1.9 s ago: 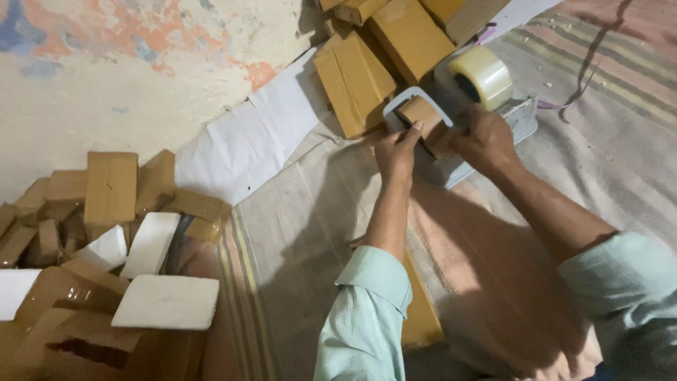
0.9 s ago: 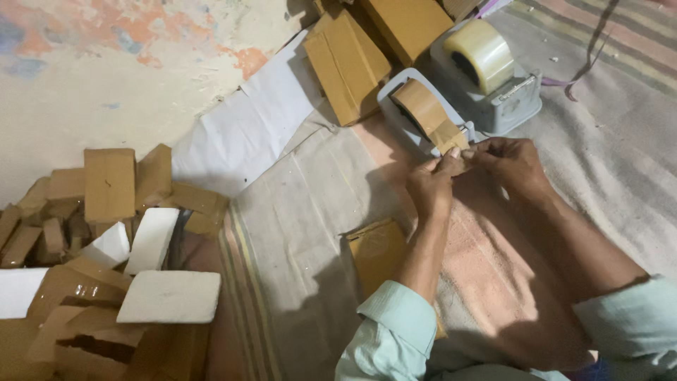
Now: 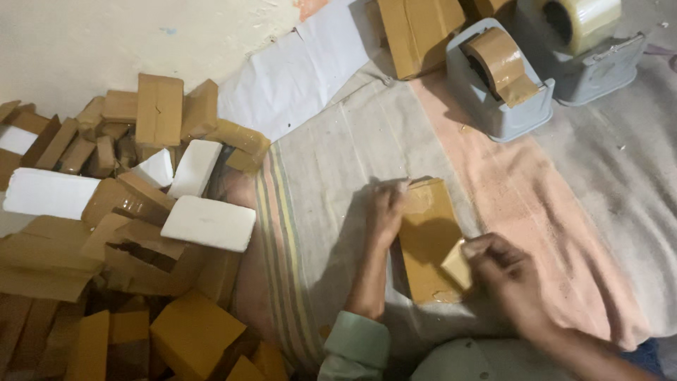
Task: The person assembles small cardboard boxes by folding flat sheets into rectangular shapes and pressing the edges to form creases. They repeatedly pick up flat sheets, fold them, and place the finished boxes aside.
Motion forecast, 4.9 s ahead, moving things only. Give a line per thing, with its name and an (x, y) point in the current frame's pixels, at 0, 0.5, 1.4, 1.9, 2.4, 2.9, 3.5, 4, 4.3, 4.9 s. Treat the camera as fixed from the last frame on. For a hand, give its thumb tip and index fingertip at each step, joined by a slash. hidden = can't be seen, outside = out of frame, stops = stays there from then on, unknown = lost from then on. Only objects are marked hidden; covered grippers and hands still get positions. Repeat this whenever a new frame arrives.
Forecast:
small taped cardboard box: (429, 241) (410, 268) (358, 272) (381, 268) (399, 280) (386, 273) (354, 286) (386, 231) (390, 226) (376, 233)
strip of brown packing tape: (458, 264) (445, 261) (424, 229) (425, 240) (417, 263) (382, 255) hidden hidden hidden hidden
left hand: (412, 193)/(406, 184) (400, 216)/(396, 205) (424, 238)/(386, 214) (416, 262)/(393, 214) (407, 222)/(397, 237) (371, 224)/(371, 235) (327, 224)/(308, 221) (391, 194)/(359, 184) (389, 196)/(370, 196) (397, 195)/(368, 188)
right hand: (468, 250)/(460, 251) (456, 254)/(457, 255) (426, 218)/(434, 217) (420, 232)/(439, 218) (411, 261)/(429, 243) (389, 264)/(418, 225) (387, 230)/(397, 220) (406, 187)/(428, 161) (426, 186)/(437, 170) (419, 195)/(430, 170)

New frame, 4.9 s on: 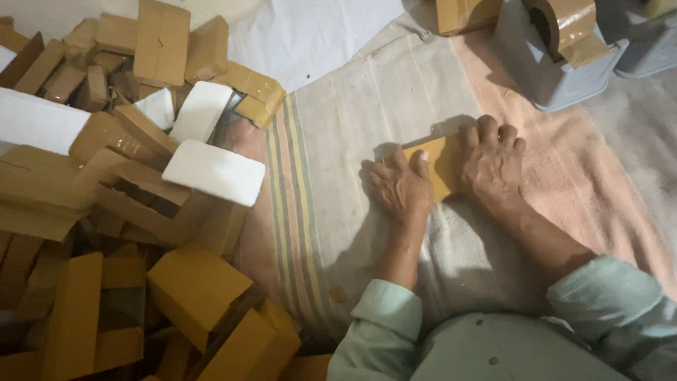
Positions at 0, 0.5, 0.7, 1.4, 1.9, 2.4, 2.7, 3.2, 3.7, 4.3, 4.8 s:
small taped cardboard box: (444, 167) (441, 169) (441, 168) (438, 161) (438, 163) (458, 170) (447, 166) (451, 166) (476, 163) outside hidden
left hand: (427, 152)/(393, 143) (419, 149)/(398, 149) (412, 143)/(394, 144) (453, 189)/(423, 144) (441, 203)/(424, 158) (431, 161)/(409, 139) (436, 149)/(414, 144) (437, 159)/(415, 142) (415, 165)/(405, 148) (482, 104)/(478, 122) (491, 125)/(483, 137)
right hand: (451, 153)/(467, 128) (446, 156)/(462, 130) (455, 150)/(463, 128) (451, 164)/(455, 129) (475, 197)/(451, 187) (476, 147)/(472, 131) (456, 151)/(473, 124) (471, 141)/(480, 115) (471, 190)/(467, 152) outside outside

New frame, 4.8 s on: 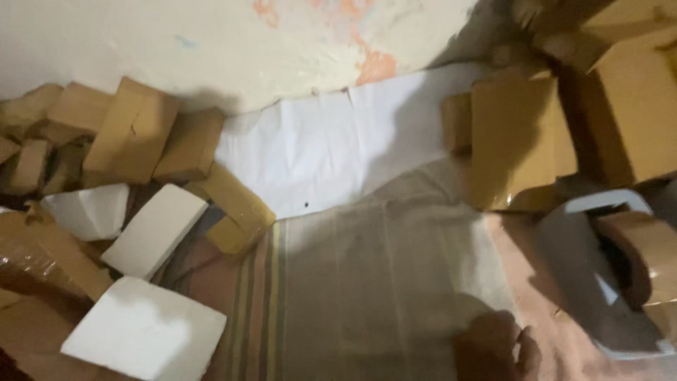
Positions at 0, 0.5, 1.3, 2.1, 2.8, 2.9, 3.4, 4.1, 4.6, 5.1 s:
stack of flat cardboard sheets: outside outside outside outside outside outside outside (387, 209) (355, 186) (360, 192)
left hand: (521, 336)/(508, 345) (522, 336)/(510, 345) (510, 334)/(502, 333) (498, 345)/(494, 342) (504, 330)/(495, 332) (507, 327)/(498, 328) (518, 298)/(507, 298) (224, 233)/(256, 208) (301, 233)/(260, 218) (340, 179)/(317, 171)
right hand: (492, 120)/(481, 91) (481, 231)/(463, 186) outside outside outside outside outside (376, 267)/(401, 236) (386, 272)/(387, 242) (421, 345)/(412, 321)

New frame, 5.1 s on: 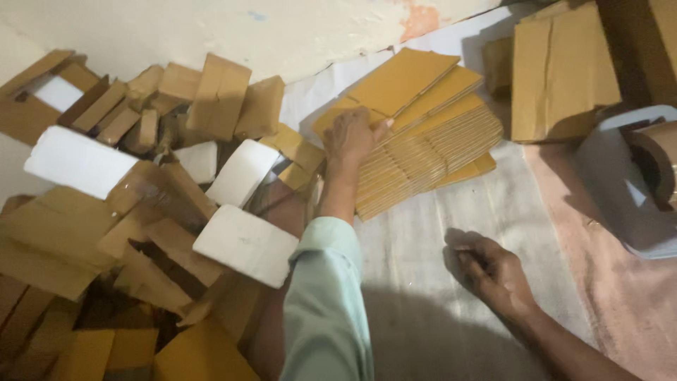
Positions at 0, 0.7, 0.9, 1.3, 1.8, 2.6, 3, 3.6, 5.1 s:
foldable yellow-brown cardboard box blank: (389, 91) (448, 158) (510, 313) (473, 313) (579, 329) outside (543, 357) (533, 352) (566, 340)
left hand: (388, 124)/(367, 121) (362, 206)/(355, 183) (431, 291)/(403, 244) (350, 311)/(330, 299) (433, 309)/(423, 299) outside/(615, 356) (554, 351)/(538, 302) (525, 345)/(486, 282) (491, 249)/(486, 237)
right hand: (463, 259)/(456, 243) (559, 254)/(603, 215) (617, 304)/outside (570, 329)/(576, 294) outside outside/(633, 353) (569, 360)/(537, 309) (566, 365)/(583, 294) outside

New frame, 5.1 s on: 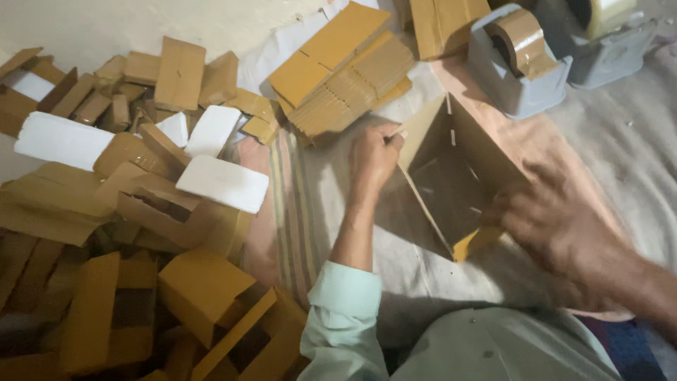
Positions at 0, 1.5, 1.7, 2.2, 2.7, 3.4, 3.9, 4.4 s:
foldable yellow-brown cardboard box blank: (457, 178) (444, 159) (445, 161) (449, 168) (447, 171) (453, 173) stops
left hand: (404, 134)/(402, 129) (408, 186)/(395, 162) (409, 191)/(404, 178) (423, 200)/(419, 192) (408, 192)/(383, 184) (433, 195)/(410, 172) (421, 165)/(407, 163) (414, 162)/(406, 153)
right hand: (525, 252)/(484, 217) (483, 187)/(482, 169) (489, 186)/(486, 173) (504, 173)/(501, 162) (491, 165)/(516, 135) (507, 165)/(499, 123) (482, 171)/(481, 137) (427, 168)/(426, 132)

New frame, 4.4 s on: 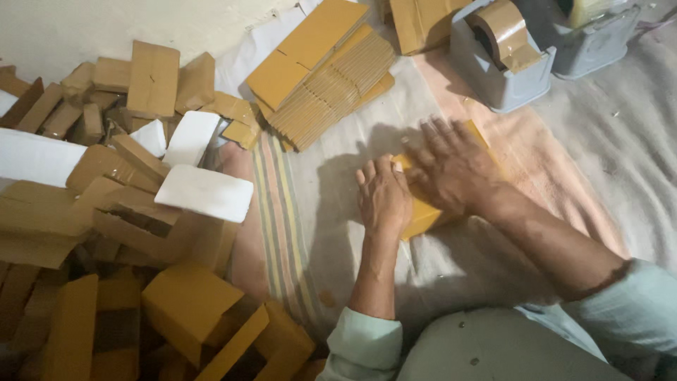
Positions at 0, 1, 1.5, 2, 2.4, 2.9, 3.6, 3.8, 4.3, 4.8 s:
foldable yellow-brown cardboard box blank: (439, 180) (436, 186) (439, 184) (428, 183) (432, 182) (427, 184) (434, 171) (439, 182) (425, 169) (428, 163)
left hand: (398, 165)/(390, 156) (423, 152)/(405, 153) (421, 133)/(403, 136) (409, 174)/(388, 148) (400, 180)/(386, 153) (417, 195)/(398, 158) (373, 168)/(388, 164) (363, 159)/(394, 165) (339, 153)/(360, 147) (353, 114)/(364, 129)
right hand: (412, 171)/(410, 133) (434, 157)/(454, 133) (444, 163)/(459, 142) (425, 166)/(435, 131) (442, 161)/(447, 120) (442, 176)/(447, 134) (475, 148)/(452, 95) (466, 119)/(450, 131) (440, 87)/(430, 105) (466, 139)/(461, 124)

